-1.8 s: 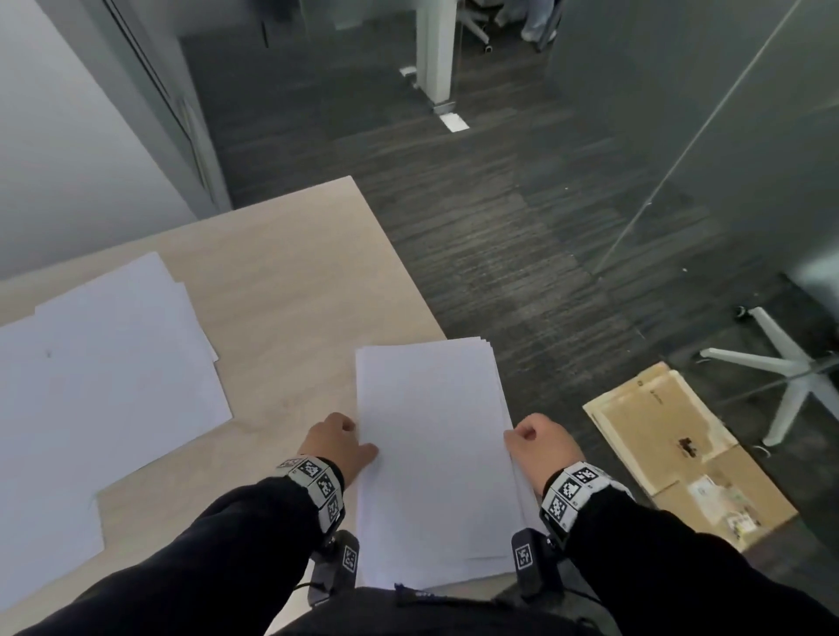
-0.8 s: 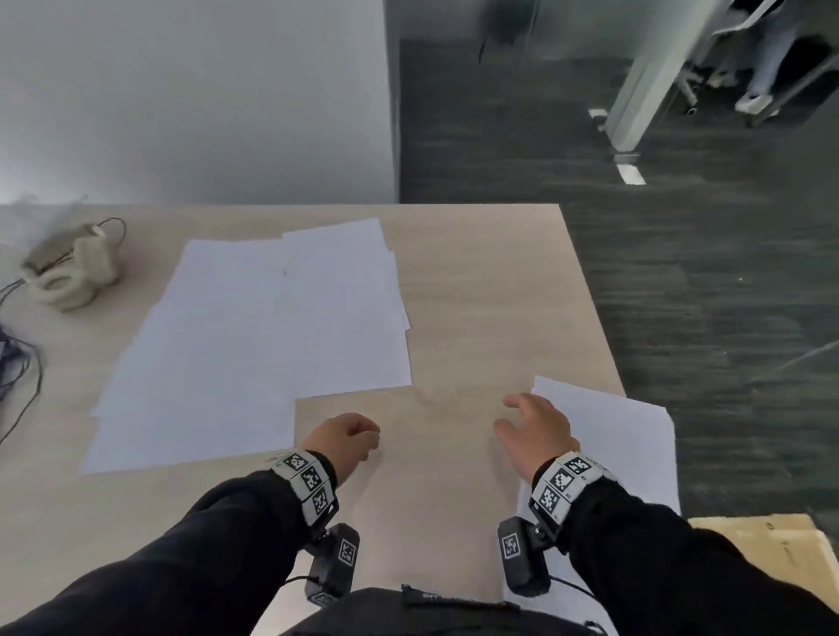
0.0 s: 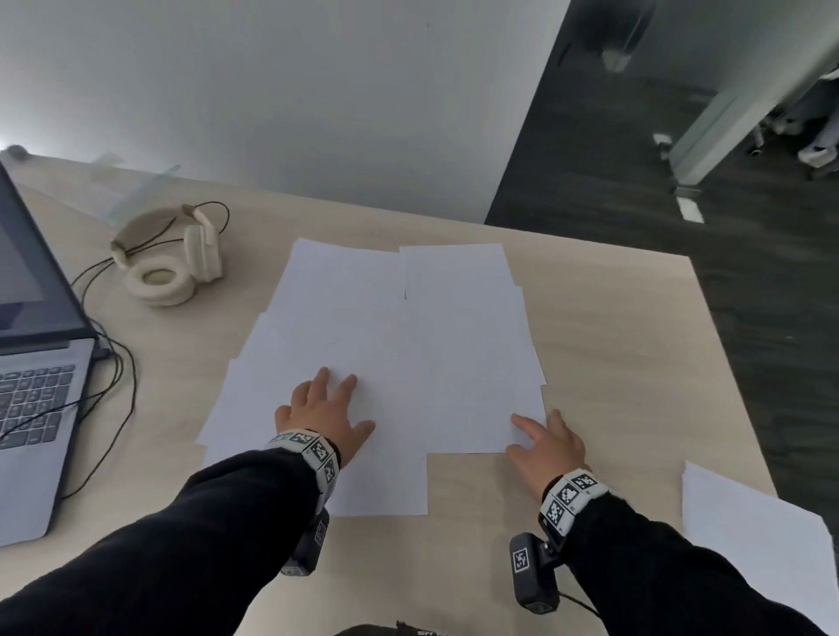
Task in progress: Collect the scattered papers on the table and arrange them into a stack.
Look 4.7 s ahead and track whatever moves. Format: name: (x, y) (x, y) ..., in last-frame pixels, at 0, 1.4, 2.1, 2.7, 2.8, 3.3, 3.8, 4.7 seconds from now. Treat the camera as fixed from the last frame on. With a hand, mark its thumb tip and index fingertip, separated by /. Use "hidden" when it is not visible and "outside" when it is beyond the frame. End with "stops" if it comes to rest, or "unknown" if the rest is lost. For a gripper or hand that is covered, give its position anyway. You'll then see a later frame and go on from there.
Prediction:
loose white paper sheets: (387, 361) (401, 367) (450, 397) (401, 423) (398, 431) (399, 433) (414, 438) (465, 402)
left hand: (370, 418)/(351, 371) (410, 448)/(400, 376) (361, 491)/(366, 403) (282, 458)/(226, 433) (290, 461)/(237, 436) (325, 483)/(302, 432) (335, 489)/(331, 438) (361, 399)/(358, 350)
right hand: (514, 442)/(512, 413) (503, 390)/(510, 386) (596, 422)/(592, 419) (486, 458)/(478, 449) (476, 464)/(467, 457) (455, 462)/(455, 459) (449, 453)/(457, 434) (519, 430)/(520, 441)

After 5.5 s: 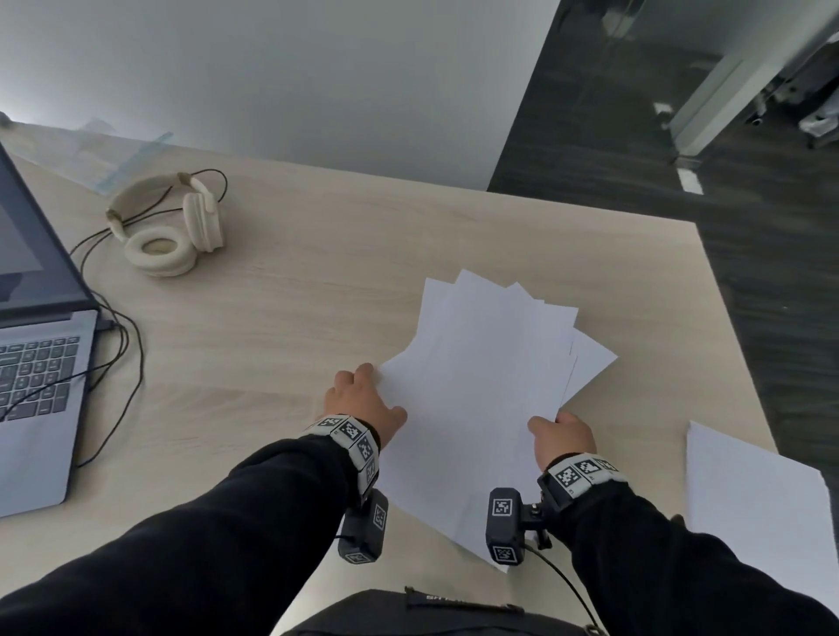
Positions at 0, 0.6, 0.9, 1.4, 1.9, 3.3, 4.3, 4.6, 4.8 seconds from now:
loose white paper sheets: (478, 400) (487, 435) (485, 440) (484, 444) (496, 463) (695, 449) (680, 477) (735, 508) (762, 550)
left hand: (397, 407)/(370, 369) (423, 422)/(403, 395) (426, 421)/(399, 398) (439, 423)/(418, 404) (442, 442)/(415, 435) (621, 469)/(627, 442) (586, 477)/(612, 479) (667, 487)/(667, 460) (693, 521)/(702, 506)
right hand: (540, 427)/(553, 434) (548, 435)/(554, 448) (540, 436)/(549, 452) (542, 440)/(549, 449) (532, 464)/(529, 460) (756, 487)/(754, 475) (757, 513)/(749, 511) (822, 530)/(814, 503) outside/(834, 544)

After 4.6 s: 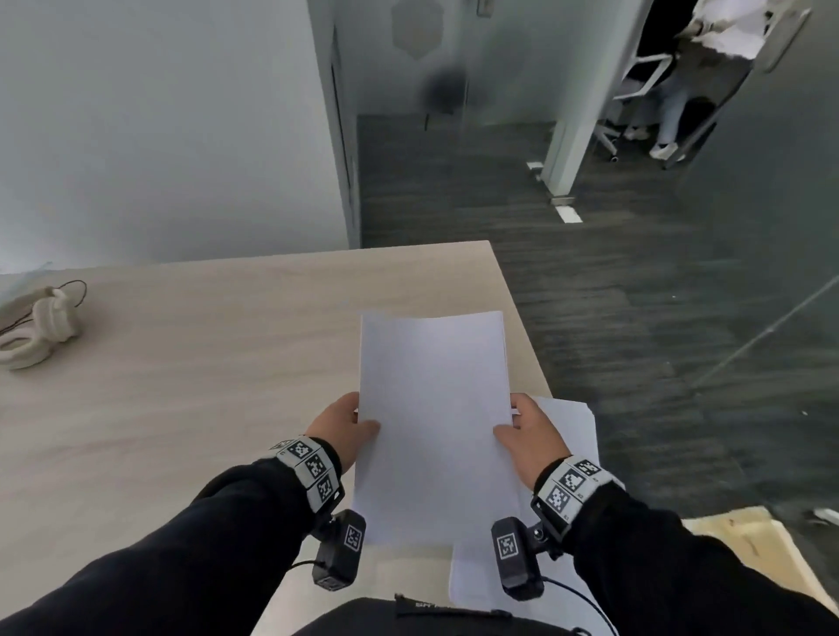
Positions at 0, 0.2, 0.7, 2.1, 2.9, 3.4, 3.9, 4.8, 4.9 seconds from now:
stack of white paper: (557, 439) (557, 439) (520, 508) (287, 394) (182, 377) (175, 380) (170, 382) (177, 387) (184, 388)
loose white paper sheets: (434, 428) (490, 465) hidden hidden hidden hidden hidden hidden hidden
left hand: (376, 424)/(383, 405) (429, 454)/(443, 441) (456, 468)/(456, 450) (229, 425)/(227, 410) (89, 357)/(97, 336) (0, 314)/(87, 337) outside/(76, 338) (40, 333)/(94, 341) (88, 368)/(105, 352)
right hand: (501, 428)/(490, 408) (558, 471)/(549, 446) (591, 500)/(592, 484) (345, 401)/(330, 381) (211, 313)/(219, 319) (210, 295)/(215, 318) (201, 292)/(218, 327) (216, 299)/(216, 330) (220, 301)/(217, 330)

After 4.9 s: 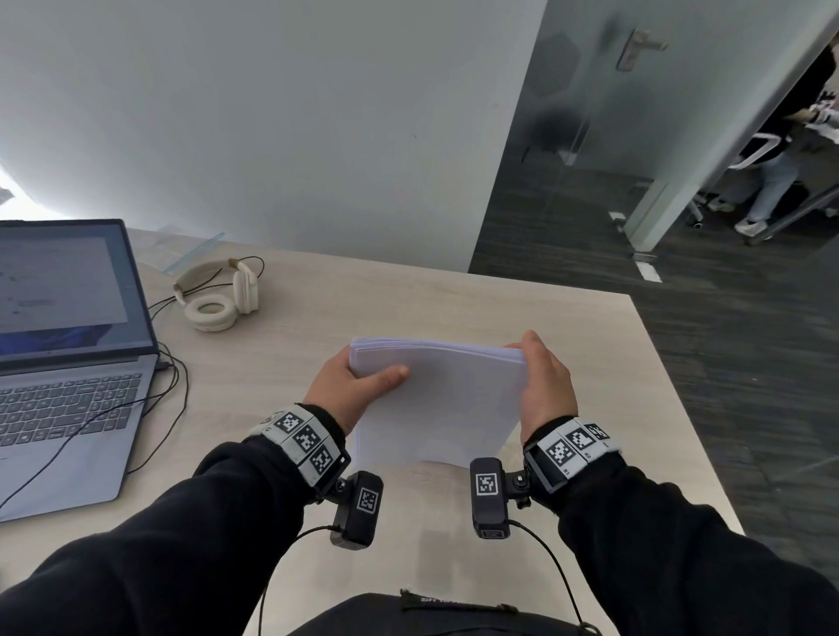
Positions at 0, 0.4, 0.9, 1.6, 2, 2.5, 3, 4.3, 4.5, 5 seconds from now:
stack of white paper: (438, 400) (440, 407) (449, 410) (457, 419) (536, 368) (577, 413) (602, 420) (568, 420) (560, 426) (552, 426)
left hand: (404, 370)/(396, 355) (407, 403)/(394, 366) (407, 420)/(401, 405) (425, 401)/(413, 384) (456, 392)/(435, 370) (497, 408)/(499, 404) (520, 375)/(504, 387) (494, 422)/(488, 423) (488, 437)/(481, 435) (480, 453)/(474, 452)
right hand: (526, 334)/(501, 357) (548, 330)/(504, 352) (530, 333)/(518, 350) (485, 371)/(478, 374) (621, 353)/(619, 344) (644, 435)/(657, 435) (720, 400)/(652, 406) (638, 439)/(634, 429) (635, 453)/(631, 454) (619, 453)/(628, 463)

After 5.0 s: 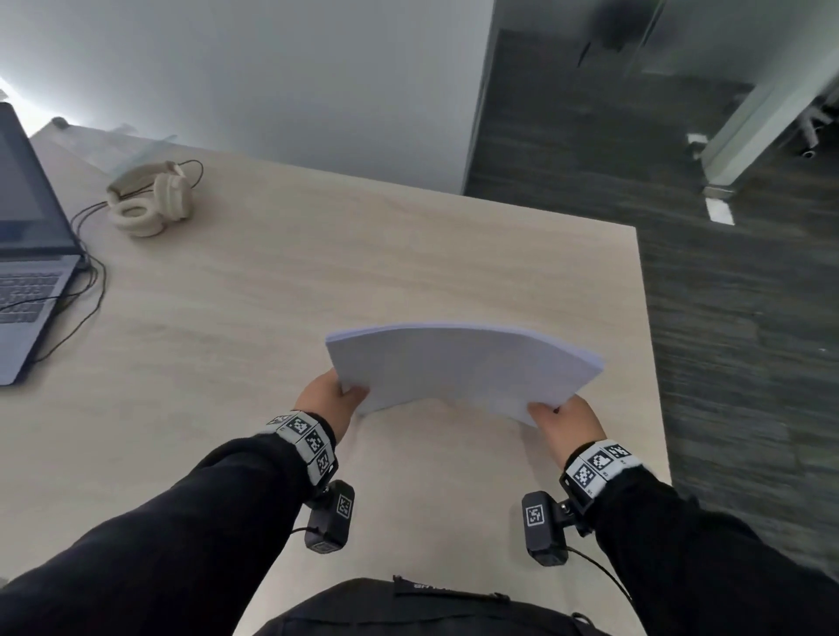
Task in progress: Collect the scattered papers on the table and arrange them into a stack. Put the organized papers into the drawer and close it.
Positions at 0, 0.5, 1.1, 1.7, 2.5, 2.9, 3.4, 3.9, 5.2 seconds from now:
stack of white paper: (456, 367) (288, 411) (126, 458) (101, 490) outside outside outside outside outside
left hand: (362, 385)/(362, 384) (198, 447)/(208, 441) (40, 493)/(50, 481) outside/(2, 516) outside outside outside outside outside
right hand: (535, 407)/(539, 420) (379, 425)/(373, 410) (219, 465)/(210, 453) (215, 474)/(213, 461) outside outside outside outside outside

